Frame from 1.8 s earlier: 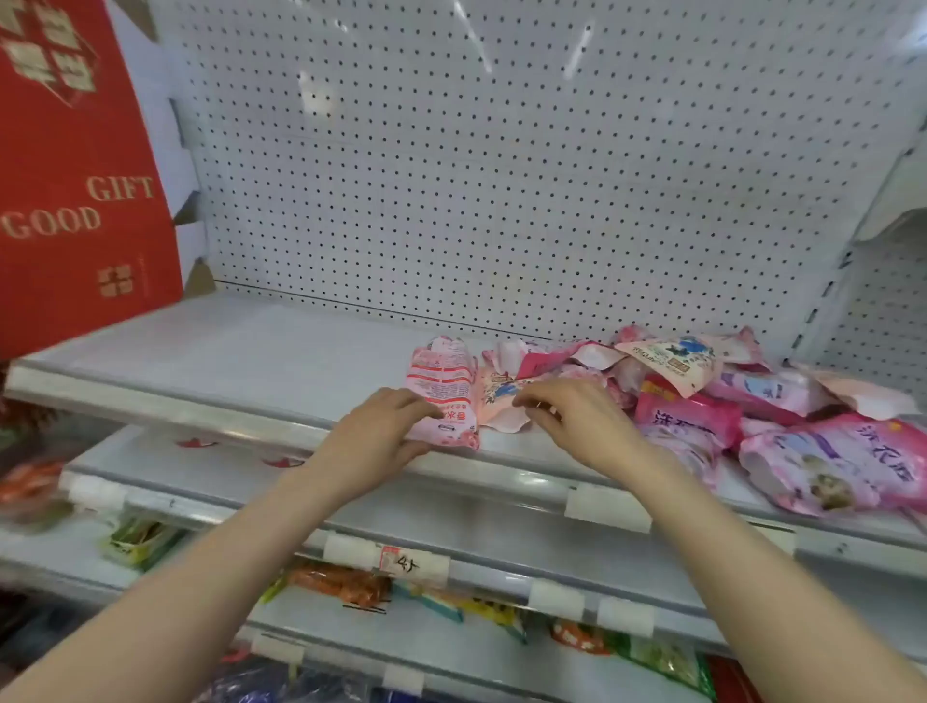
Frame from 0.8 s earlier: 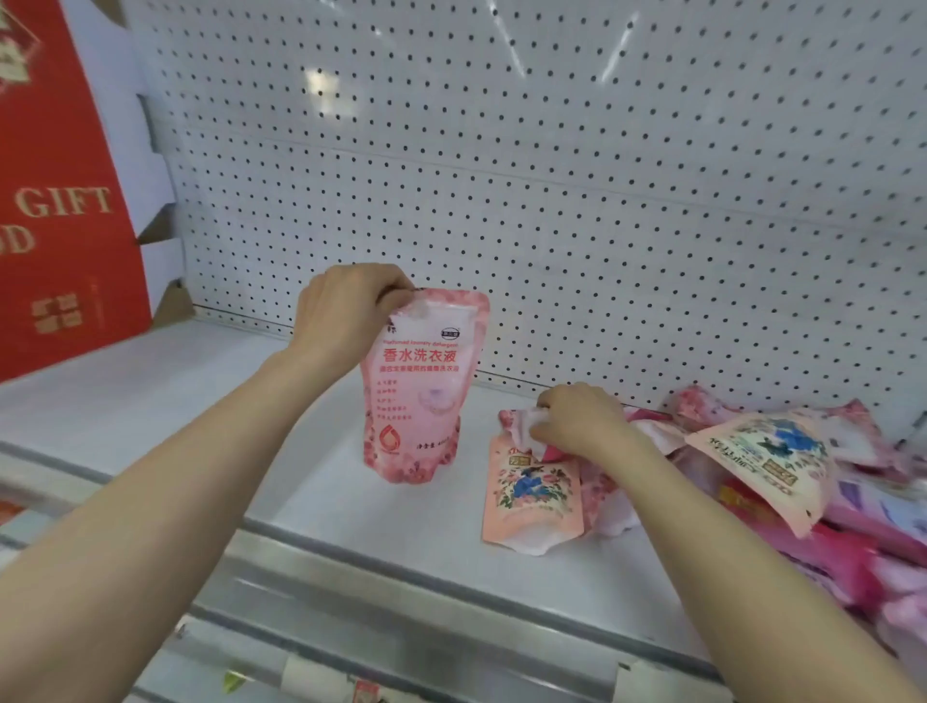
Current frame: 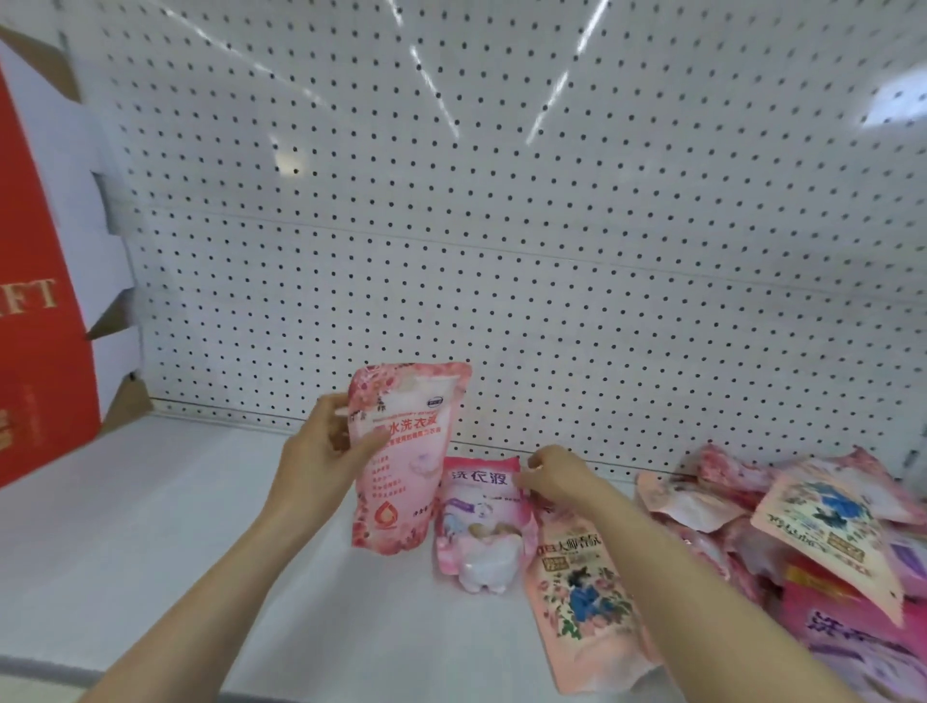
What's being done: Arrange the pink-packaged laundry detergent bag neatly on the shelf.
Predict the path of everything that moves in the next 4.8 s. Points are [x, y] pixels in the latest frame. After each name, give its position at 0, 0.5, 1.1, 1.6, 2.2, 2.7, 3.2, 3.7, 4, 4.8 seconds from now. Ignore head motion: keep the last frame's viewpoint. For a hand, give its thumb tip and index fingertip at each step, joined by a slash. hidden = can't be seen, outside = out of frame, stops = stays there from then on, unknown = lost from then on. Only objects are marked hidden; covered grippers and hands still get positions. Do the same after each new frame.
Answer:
light pink floral detergent pouch: [403, 455] [393, 451] [393, 437] [372, 402] stops
magenta baby-print detergent pouch: [484, 522] [490, 467] [487, 430] [490, 385] stops
small peach illustrated pouch: [587, 602] [587, 602] [587, 602] [593, 605] [478, 609] [477, 613] [489, 515] [459, 493] [424, 434] [424, 434]
light pink floral detergent pouch: hidden hidden [559, 506] [559, 506] [602, 611] [596, 581] [579, 455] [571, 483] [598, 472] [598, 472]
small peach illustrated pouch: [833, 529] [833, 529] [833, 529] [833, 529] [833, 529] [833, 529] [833, 529] [833, 529] [833, 529] [824, 499]
left hand: [386, 432]/[365, 405] [357, 436]/[364, 427] [356, 427]/[327, 377] [576, 583]/[583, 540] [501, 618]/[498, 553] [483, 577]/[469, 527] [478, 473]/[472, 457] [468, 447]/[474, 426] [533, 448]/[546, 421] [806, 498]/[811, 495]
right hand: [517, 478]/[529, 480] [498, 403]/[501, 394] [524, 400]/[530, 381] [625, 538]/[616, 537] [602, 544]/[617, 523] [581, 512]/[604, 479] [608, 410]/[624, 402] [599, 441]/[614, 418] [684, 454]/[680, 428] outside/[917, 463]

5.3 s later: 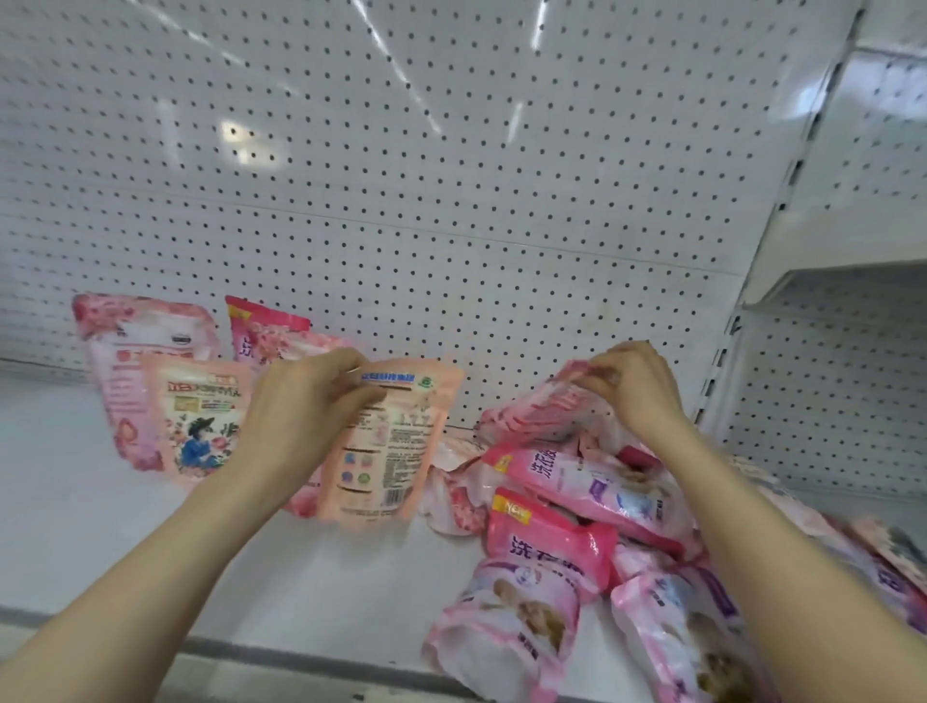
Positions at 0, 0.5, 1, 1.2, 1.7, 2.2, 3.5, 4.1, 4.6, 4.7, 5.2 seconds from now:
small peach illustrated pouch: [388, 439] [223, 444] [226, 461] [228, 461] [229, 448] stops
light pink floral detergent pouch: [539, 409] [448, 360] [389, 446] [391, 444] [406, 400] stops
magenta baby-print detergent pouch: [601, 490] [601, 490] [601, 490] [601, 490] [601, 490] [613, 494] [475, 432] [191, 481] [214, 496] stops
small peach illustrated pouch: [767, 497] [767, 497] [767, 497] [767, 497] [767, 497] [708, 472] [633, 428] [339, 489] [305, 505] stops
left hand: [379, 388]/[361, 396] [209, 392]/[190, 401] [215, 412]/[213, 413] [214, 416]/[219, 396] [370, 453]/[397, 432] [547, 453]/[513, 471] [481, 315]/[484, 297] [229, 389]/[235, 374] [197, 421]/[257, 371] [223, 427]/[271, 383] [528, 556]/[511, 525]
right hand: [576, 379]/[578, 378] [460, 294]/[468, 295] [375, 375]/[384, 360] [384, 373]/[396, 353] [636, 445]/[619, 408] [715, 478]/[724, 480] [642, 358]/[651, 340] [368, 430]/[372, 421] [442, 445]/[446, 423] [525, 453]/[524, 435] [565, 542]/[576, 542]

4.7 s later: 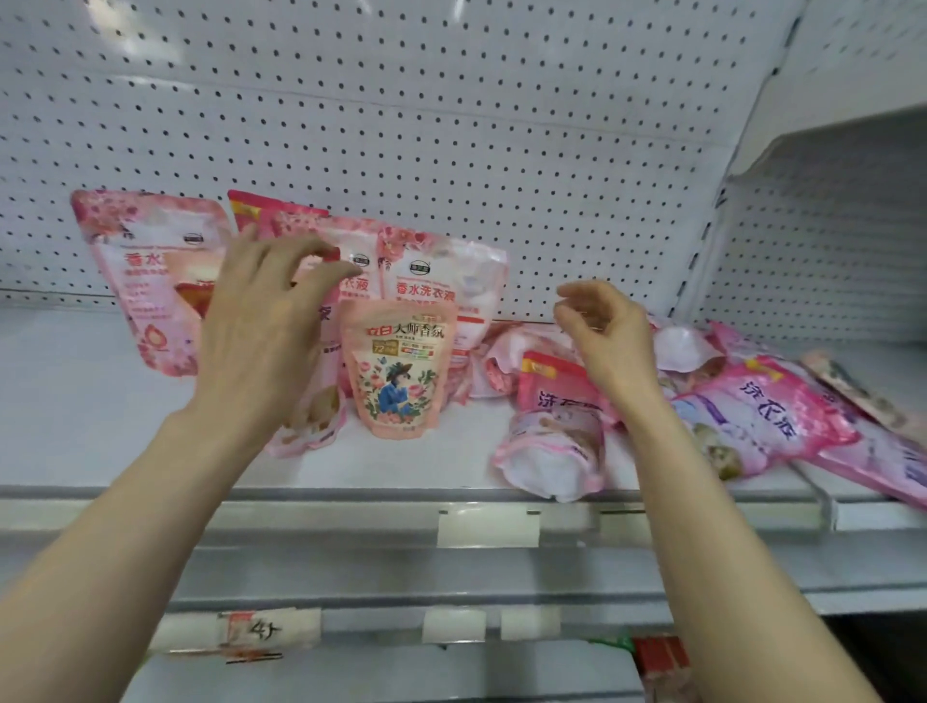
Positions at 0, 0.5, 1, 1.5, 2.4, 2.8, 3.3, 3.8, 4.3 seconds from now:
small peach illustrated pouch: [283, 333] [283, 333] [283, 333] [283, 333] [283, 333] [283, 333] [283, 333] [283, 333] [235, 316]
magenta baby-print detergent pouch: [316, 384] [316, 384] [316, 384] [316, 384] [316, 384] [316, 384] [327, 323] [202, 367] [61, 367]
magenta baby-print detergent pouch: [555, 428] [555, 424] [515, 357] [444, 361] [443, 346] stops
light pink floral detergent pouch: [507, 359] [507, 359] [507, 359] [507, 359] [512, 396] [512, 402] [564, 344] [572, 332] [572, 332]
left hand: [292, 303]/[331, 258] [574, 390]/[550, 375] [528, 407]/[483, 364] [463, 405]/[429, 374] [453, 413]/[400, 354] [412, 390]/[393, 324] [342, 321]/[315, 248] [155, 287]/[170, 280] [2, 282]/[15, 268]
right hand: [561, 311]/[558, 296] [590, 388]/[599, 387] [553, 260]/[556, 266] [557, 251]/[546, 257] [547, 334]/[541, 335] [546, 340]/[558, 336] [564, 272]/[585, 286] [343, 215]/[324, 215] [258, 329]/[239, 333]

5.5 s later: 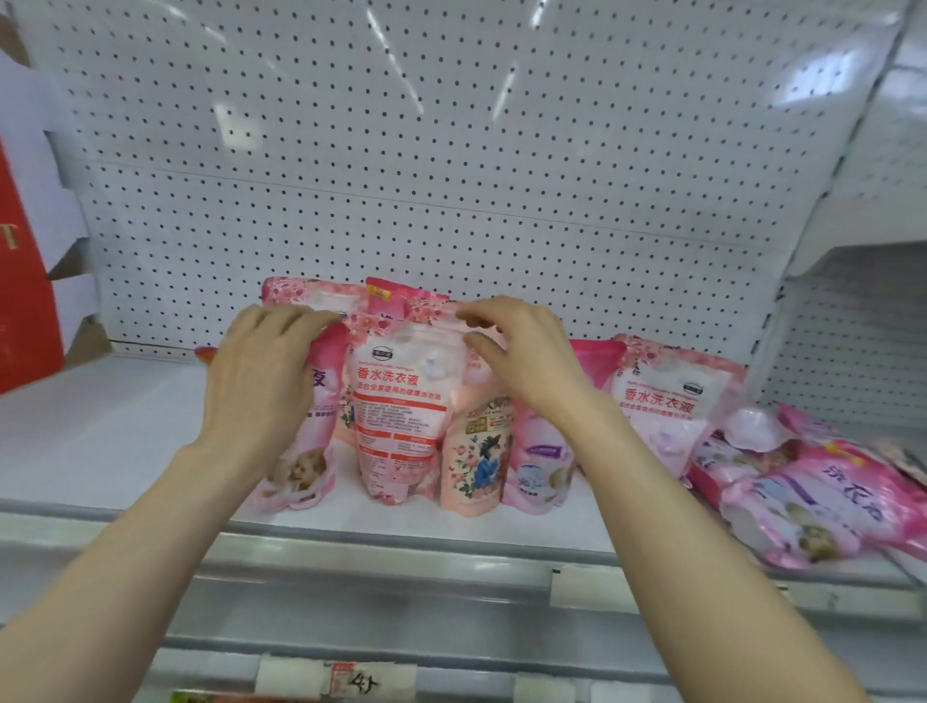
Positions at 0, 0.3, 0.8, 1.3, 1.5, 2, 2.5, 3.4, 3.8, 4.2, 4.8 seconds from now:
magenta baby-print detergent pouch: [301, 428] [329, 431] [329, 431] [329, 431] [329, 431] [329, 431] [329, 431] [329, 431] hidden hidden hidden
light pink floral detergent pouch: [669, 403] [669, 403] [669, 403] [669, 403] [669, 403] [669, 403] [652, 434] [667, 425] [660, 437] stops
magenta baby-print detergent pouch: [818, 504] [818, 504] [818, 504] [801, 506] [818, 486] [672, 452] [551, 432] [515, 423] [502, 426] stops
left hand: [290, 359]/[325, 315] [320, 362]/[337, 315] [585, 354]/[602, 313] [753, 465]/[767, 438] [756, 481]/[753, 451] [691, 514]/[639, 441] [586, 483]/[551, 441] [610, 484]/[550, 428] [681, 466]/[668, 421] outside outside
right hand: [469, 335]/[456, 313] [591, 354]/[575, 336] [743, 362]/[727, 335] [836, 459]/[864, 477] [841, 425]/[848, 428] [717, 387]/[711, 382] [661, 387]/[698, 417] [708, 389]/[697, 411] [837, 396]/[796, 391] outside outside

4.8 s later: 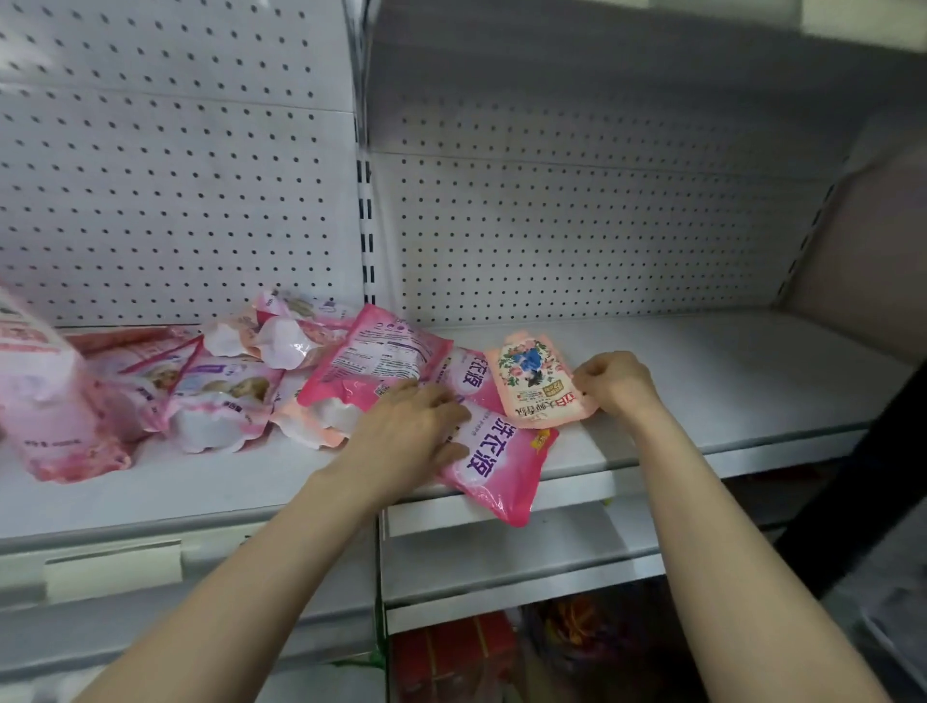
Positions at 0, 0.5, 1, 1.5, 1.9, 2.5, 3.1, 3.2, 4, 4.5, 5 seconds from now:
small peach illustrated pouch: [537, 380] [623, 345] [602, 341] [636, 361] stops
magenta baby-print detergent pouch: [492, 457] [491, 458] [492, 438] [547, 357] [597, 330] [590, 321] stops
magenta baby-print detergent pouch: [466, 371] [466, 371] [466, 371] [466, 371] [466, 371] [460, 374] [437, 366] [448, 367] [475, 316] [450, 258] [450, 258]
magenta baby-print detergent pouch: [369, 365] [369, 365] [369, 365] [369, 365] [413, 397] [387, 403] [350, 415] [354, 420] [353, 415] [352, 389] [451, 323]
small peach illustrated pouch: [307, 423] [307, 423] [307, 423] [307, 423] [307, 423] hidden hidden hidden hidden hidden [357, 405]
left hand: [468, 445]/[469, 410] [502, 415]/[503, 401] [511, 410]/[493, 399] [533, 324]/[522, 313] [425, 389]/[397, 343] [375, 372]/[353, 341] [348, 385]/[341, 337] [356, 390]/[352, 343] [354, 395]/[356, 356] [348, 367]/[357, 330] [363, 384]/[352, 338]
right hand: [582, 376]/[576, 378] [617, 282]/[618, 273] [593, 268]/[587, 249] [575, 300]/[571, 305] [585, 256]/[580, 262] [484, 373]/[481, 368] [471, 360]/[483, 322] [476, 357]/[493, 342] [469, 261]/[446, 255] [417, 292]/[420, 291] [469, 254]/[475, 271]

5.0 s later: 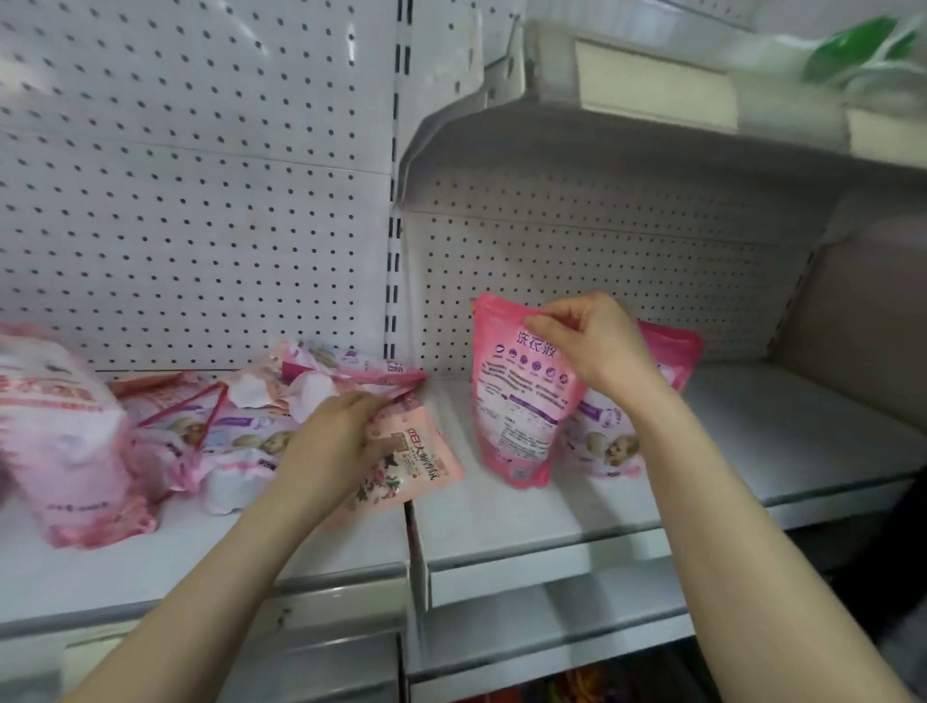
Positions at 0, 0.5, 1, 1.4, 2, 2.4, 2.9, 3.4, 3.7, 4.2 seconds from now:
magenta baby-print detergent pouch: [521, 391] [538, 385] [556, 365] stops
small peach illustrated pouch: [401, 464] [402, 471] [418, 442] [465, 399] [486, 396] [477, 383] stops
light pink floral detergent pouch: [348, 388] [348, 388] [348, 388] [375, 392] [362, 397] [367, 423] [382, 485] [390, 473] [408, 449] [509, 398]
magenta baby-print detergent pouch: [348, 362] [348, 362] [348, 362] [348, 362] [348, 362] [348, 362] [348, 362] [348, 362] [365, 369] [391, 380]
left hand: [402, 440]/[390, 393] [388, 462]/[373, 434] [401, 429]/[396, 398] [373, 409]/[362, 372] [348, 418]/[340, 368] [370, 470]/[358, 432] [370, 410]/[357, 390] [375, 402]/[379, 389] [414, 358]/[418, 338] [379, 370]/[383, 343]
right hand: [521, 318]/[523, 333] [561, 321]/[565, 317] [475, 366]/[479, 349] [479, 363]/[480, 365] [520, 369]/[505, 323] [397, 404]/[400, 383] [374, 479]/[384, 454] [421, 416]/[446, 382] [436, 360]/[442, 344] [519, 339]/[539, 335]

